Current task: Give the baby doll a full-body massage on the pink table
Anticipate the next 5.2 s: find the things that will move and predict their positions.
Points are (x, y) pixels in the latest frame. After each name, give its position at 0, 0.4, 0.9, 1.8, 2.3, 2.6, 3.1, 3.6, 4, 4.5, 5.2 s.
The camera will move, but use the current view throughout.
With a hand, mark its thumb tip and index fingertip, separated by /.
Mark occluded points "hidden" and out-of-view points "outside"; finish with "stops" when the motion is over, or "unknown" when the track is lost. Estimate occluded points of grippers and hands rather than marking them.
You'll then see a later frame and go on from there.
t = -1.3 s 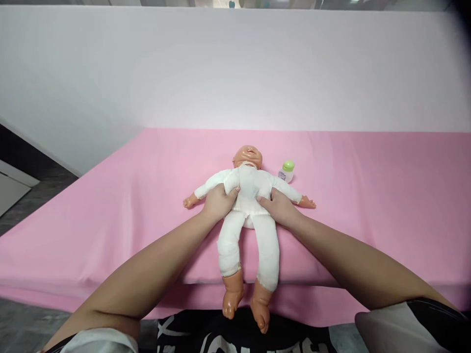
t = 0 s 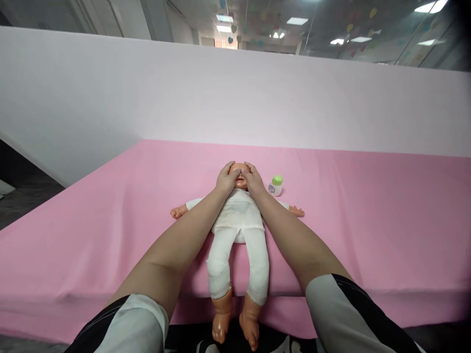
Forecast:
baby doll with white cloth body: (238, 215) (241, 228) stops
left hand: (239, 169)/(236, 162) (238, 177)/(237, 167) (232, 176)/(234, 167) (231, 176)/(233, 167) (237, 174)/(235, 169) (232, 175)/(233, 167) (238, 176)/(233, 170) (232, 175)/(232, 169) (236, 177)/(232, 169) (234, 175)/(233, 169) (238, 178)/(233, 169)
right hand: (242, 167)/(243, 163) (243, 175)/(246, 169) (247, 178)/(246, 167) (248, 179)/(247, 169) (242, 174)/(246, 170) (247, 177)/(246, 168) (238, 176)/(246, 171) (247, 176)/(246, 169) (242, 177)/(245, 170) (245, 174)/(246, 169) (237, 176)/(246, 171)

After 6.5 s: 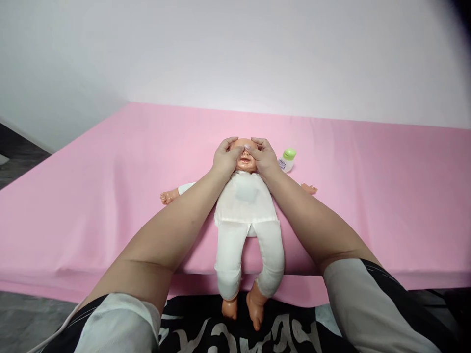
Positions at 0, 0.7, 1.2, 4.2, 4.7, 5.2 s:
left hand: (242, 148)/(239, 139) (235, 149)/(235, 140) (246, 167)/(228, 142) (246, 161)/(238, 151) (237, 154)/(234, 147) (246, 161)/(238, 151)
right hand: (245, 145)/(250, 140) (255, 152)/(254, 142) (240, 167)/(257, 143) (246, 159)/(254, 148) (251, 155)/(253, 148) (243, 162)/(255, 151)

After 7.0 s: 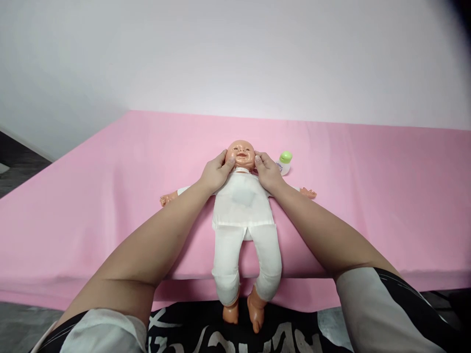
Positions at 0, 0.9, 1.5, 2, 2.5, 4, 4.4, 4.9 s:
left hand: (234, 157)/(233, 151) (230, 154)/(227, 149) (282, 146)/(279, 157) (277, 149)/(278, 153) (232, 150)/(252, 156) (231, 152)/(258, 156) (217, 143)/(243, 145) (232, 151)/(260, 155)
right hand: (253, 155)/(251, 154) (258, 165)/(251, 158) (285, 168)/(278, 152) (281, 168)/(278, 153) (230, 212)/(228, 173) (235, 226)/(230, 177) (238, 213)/(229, 180) (233, 220)/(232, 173)

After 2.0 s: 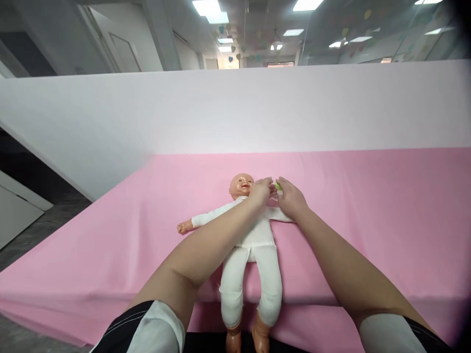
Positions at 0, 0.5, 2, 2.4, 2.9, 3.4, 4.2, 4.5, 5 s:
left hand: (273, 177)/(273, 181) (234, 181)/(250, 185) (234, 182)/(255, 184) (223, 177)/(243, 177) (235, 182)/(257, 184) (219, 177)/(242, 177) (219, 175)/(243, 178) (230, 180)/(254, 184) (220, 176)/(245, 178)
right hand: (280, 193)/(276, 180) (234, 233)/(232, 200) (238, 246)/(233, 203) (240, 234)/(232, 205) (237, 241)/(234, 200) (238, 246)/(228, 212) (239, 249)/(231, 206) (237, 254)/(232, 205) (239, 244)/(234, 203)

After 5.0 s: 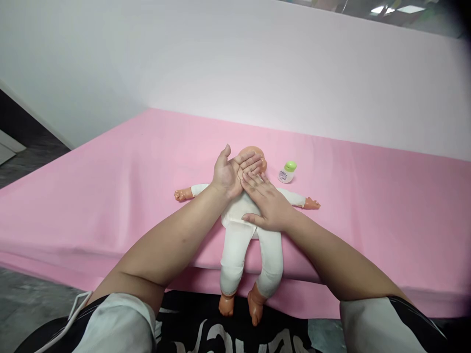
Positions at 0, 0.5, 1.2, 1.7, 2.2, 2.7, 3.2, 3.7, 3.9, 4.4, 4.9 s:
left hand: (228, 143)/(255, 152) (243, 154)/(269, 163) (241, 185)/(242, 180) (244, 187)/(245, 180) (259, 247)/(281, 229) (252, 216)/(248, 183) (245, 200)/(241, 179) (256, 228)/(266, 200) (256, 241)/(270, 209) (241, 196)/(235, 177) (243, 196)/(237, 177)
right hand: (240, 220)/(240, 177) (236, 218)/(243, 174) (263, 245)/(246, 221) (256, 216)/(253, 185) (267, 193)/(261, 181) (263, 207)/(256, 188) (256, 232)/(246, 193) (254, 212)/(264, 183) (254, 215)/(263, 185) (260, 225)/(251, 196) (259, 209)/(256, 183)

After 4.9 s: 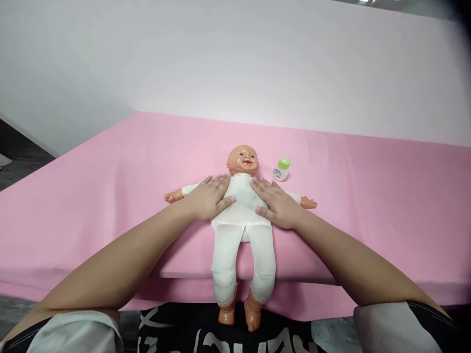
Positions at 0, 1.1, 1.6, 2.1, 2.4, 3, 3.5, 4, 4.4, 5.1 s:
left hand: (236, 198)/(230, 178) (237, 194)/(233, 179) (234, 195)/(232, 179) (192, 192)/(194, 177) (185, 187)/(182, 176) (186, 176)/(184, 170) (185, 171)/(183, 172) (188, 173)/(181, 175) (184, 172)/(185, 172) (185, 173)/(186, 173)
right hand: (253, 211)/(249, 183) (253, 258)/(230, 229) (260, 200)/(259, 182) (298, 207)/(294, 197) (300, 202)/(301, 194) (304, 186)/(302, 180) (303, 177)/(303, 182) (300, 185)/(305, 186) (303, 182)/(300, 181) (303, 177)/(302, 182)

